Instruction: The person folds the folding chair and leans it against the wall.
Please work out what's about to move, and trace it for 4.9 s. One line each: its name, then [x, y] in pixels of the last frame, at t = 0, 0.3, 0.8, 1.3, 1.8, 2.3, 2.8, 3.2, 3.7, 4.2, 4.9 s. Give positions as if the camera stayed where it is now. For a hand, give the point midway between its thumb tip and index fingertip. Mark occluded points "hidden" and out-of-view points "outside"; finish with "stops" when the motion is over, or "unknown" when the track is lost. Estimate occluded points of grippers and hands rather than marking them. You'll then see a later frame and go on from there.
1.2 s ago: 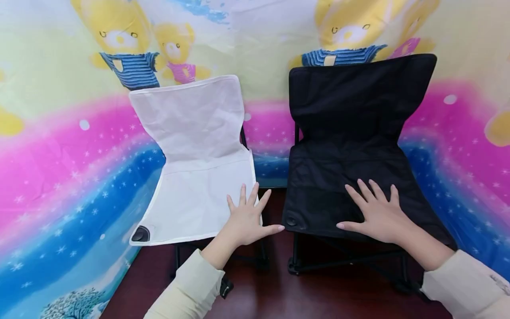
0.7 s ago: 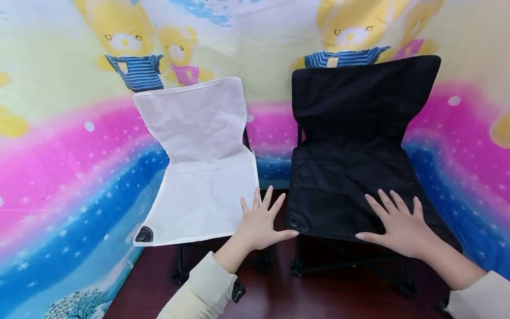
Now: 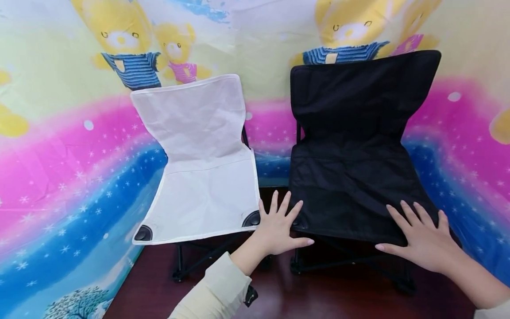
right hand: [388, 223] [395, 227] [408, 231] [419, 237] [427, 239] [437, 240] [443, 243] [448, 242] [447, 243] [446, 237] [448, 234]

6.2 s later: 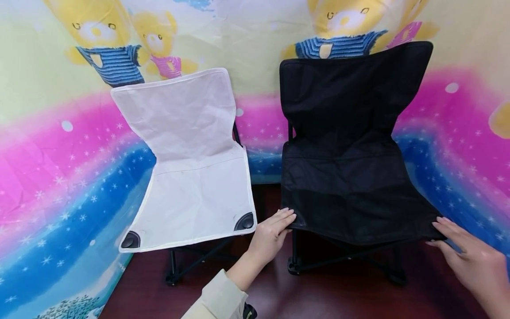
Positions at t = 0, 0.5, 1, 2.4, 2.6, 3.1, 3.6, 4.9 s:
black folding chair: [350, 159] [348, 158] [346, 159] [342, 159] [342, 159] [341, 159] [340, 160] [338, 162]
left hand: [296, 222] [297, 221] [296, 218] [297, 212] [297, 212] [297, 210] [298, 209] [302, 205]
right hand: [441, 231] [439, 228] [436, 223] [422, 217] [422, 216] [419, 214] [413, 213] [403, 206]

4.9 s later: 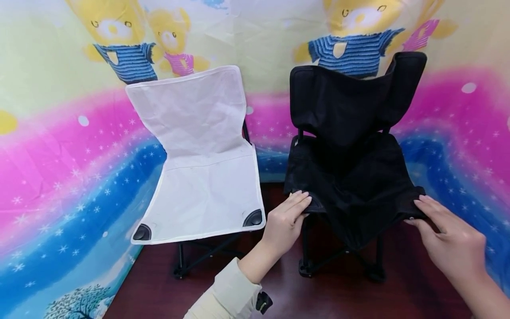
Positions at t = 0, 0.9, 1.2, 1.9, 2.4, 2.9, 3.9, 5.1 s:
right hand: [418, 209] [412, 206] [410, 204] [402, 202] [398, 202] [391, 200] [382, 199] [372, 197]

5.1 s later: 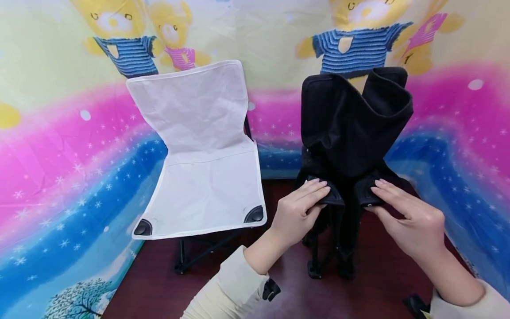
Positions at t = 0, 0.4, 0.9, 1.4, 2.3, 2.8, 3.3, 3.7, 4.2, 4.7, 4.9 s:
right hand: [376, 198] [375, 197] [370, 194] [367, 191] [376, 198] [384, 205] [389, 217] [379, 224] [374, 228] [370, 233] [371, 235]

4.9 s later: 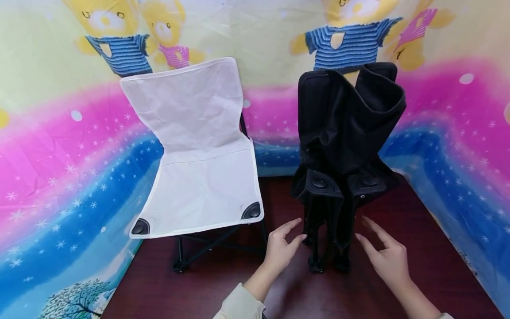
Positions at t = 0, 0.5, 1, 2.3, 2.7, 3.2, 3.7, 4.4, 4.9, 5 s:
black folding chair: [342, 162] [342, 162] [342, 162] [341, 160] [342, 159] [335, 154] [332, 151] [328, 147] stops
left hand: [306, 227] [310, 234] [312, 239] [319, 243] [320, 241] [317, 234] [315, 227] [310, 221] [310, 217] [310, 216]
right hand: [365, 228] [365, 236] [361, 238] [353, 240] [353, 238] [347, 230] [344, 226] [340, 218] stops

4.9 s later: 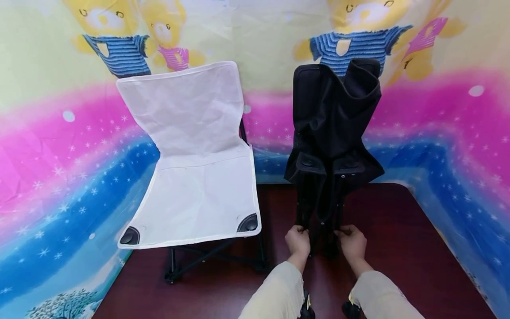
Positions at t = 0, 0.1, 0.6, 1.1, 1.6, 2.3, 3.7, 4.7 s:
black folding chair: [330, 154] [329, 154] [328, 151] [327, 146] [326, 142] [322, 138] stops
left hand: [310, 230] [310, 229] [311, 225] [309, 221] [307, 212] [308, 207] [302, 207] [302, 204]
right hand: [342, 231] [342, 230] [340, 224] [337, 220] [334, 214] [337, 208] [335, 212] [331, 211]

